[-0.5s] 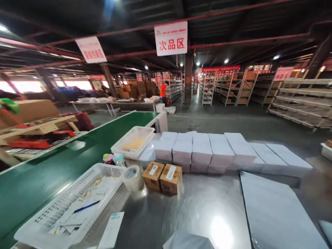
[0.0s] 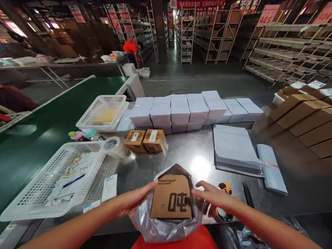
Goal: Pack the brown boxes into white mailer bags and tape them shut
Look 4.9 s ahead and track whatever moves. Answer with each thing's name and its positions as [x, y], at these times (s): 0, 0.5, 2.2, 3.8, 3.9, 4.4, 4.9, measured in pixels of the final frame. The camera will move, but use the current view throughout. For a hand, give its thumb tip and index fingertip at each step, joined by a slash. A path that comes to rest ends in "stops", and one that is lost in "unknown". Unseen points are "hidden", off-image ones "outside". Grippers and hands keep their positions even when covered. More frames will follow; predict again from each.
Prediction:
white mailer bag: [169, 214] [173, 202] [171, 206] [164, 207] [165, 206] [174, 204] [172, 207]
brown printed cardboard box: [172, 197] [172, 199] hidden [171, 193] [172, 193] [179, 191] [184, 190]
left hand: [160, 188]/[162, 197] [142, 195]/[139, 192] [148, 218]/[157, 204] [148, 192]/[143, 203] [148, 192]/[144, 203] [145, 197]/[146, 198] [143, 201]/[139, 200]
right hand: [192, 190]/[192, 193] [207, 185]/[205, 177] [185, 189]/[187, 192] [131, 208]/[141, 194] [132, 207]/[142, 193] unknown

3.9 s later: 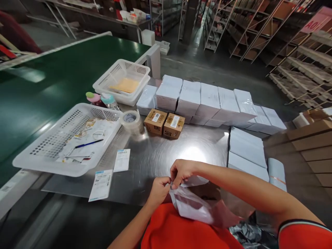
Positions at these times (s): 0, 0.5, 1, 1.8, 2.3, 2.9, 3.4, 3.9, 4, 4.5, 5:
white mailer bag: [200, 202] [200, 199] [191, 200] [209, 206] [206, 204] [203, 202] [196, 201] [190, 200] [196, 203] [188, 173] [190, 180]
yellow tape dispenser: [242, 200] [242, 200] [242, 200] [242, 200] [242, 200] [242, 200] [242, 200] [242, 200] [242, 200] [237, 203] [237, 184]
left hand: [177, 182]/[170, 190] [171, 185]/[171, 186] [169, 189]/[163, 185] [171, 189]/[170, 187] [172, 185]/[168, 189] [173, 180]/[165, 184] [182, 182]/[177, 183] unknown

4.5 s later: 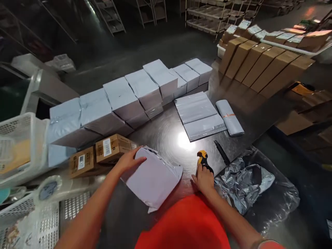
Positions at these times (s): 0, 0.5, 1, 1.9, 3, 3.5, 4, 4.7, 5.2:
white mailer bag: [151, 178] [161, 178] [164, 178] [156, 172] [152, 167] [152, 174] [152, 183] [152, 175] [157, 171]
yellow tape dispenser: [204, 163] [195, 148] [172, 145] [185, 161] [193, 177] [187, 200] [175, 164] [180, 159] [197, 210]
left hand: [146, 159]/[144, 148] [156, 153]/[150, 144] [156, 153]/[150, 145] [183, 198]/[182, 198] [178, 154]/[175, 155] unknown
right hand: [196, 172]/[199, 162] [196, 151]/[196, 146] [174, 148]/[170, 143] [183, 159]/[179, 156] [191, 182]/[189, 172] [186, 207]/[185, 193] [174, 162]/[171, 156] [179, 159]/[174, 156] [197, 218]/[192, 202]

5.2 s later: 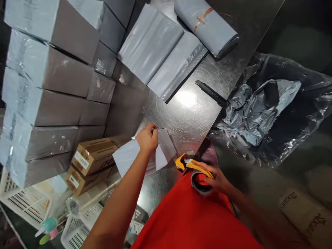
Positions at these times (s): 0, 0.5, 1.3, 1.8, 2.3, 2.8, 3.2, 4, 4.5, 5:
white mailer bag: [143, 154] [145, 156] [148, 156] [115, 174] [110, 172] [108, 166] [110, 176] [117, 185] [117, 197] [125, 180]
yellow tape dispenser: [196, 173] [193, 179] [186, 190] [182, 144] [131, 140] [160, 149] [154, 157] [162, 170] [158, 165] [183, 168]
left hand: [154, 129]/[156, 128] [152, 129]/[154, 128] [156, 131]/[157, 127] [73, 176]/[83, 167] [126, 178]/[104, 151] [120, 175]/[104, 156] [115, 168]/[82, 161] [112, 161]/[109, 158] [135, 207]/[139, 186] [127, 165]/[124, 157]

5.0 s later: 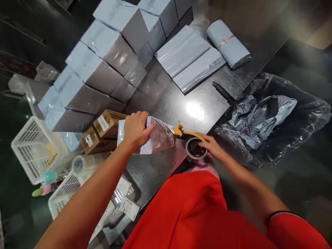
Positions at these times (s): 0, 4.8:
white mailer bag: [146, 136] [48, 108]
left hand: [153, 122]/[149, 119] [110, 145]/[100, 152]
right hand: [198, 144]/[191, 135] [124, 127]/[111, 115]

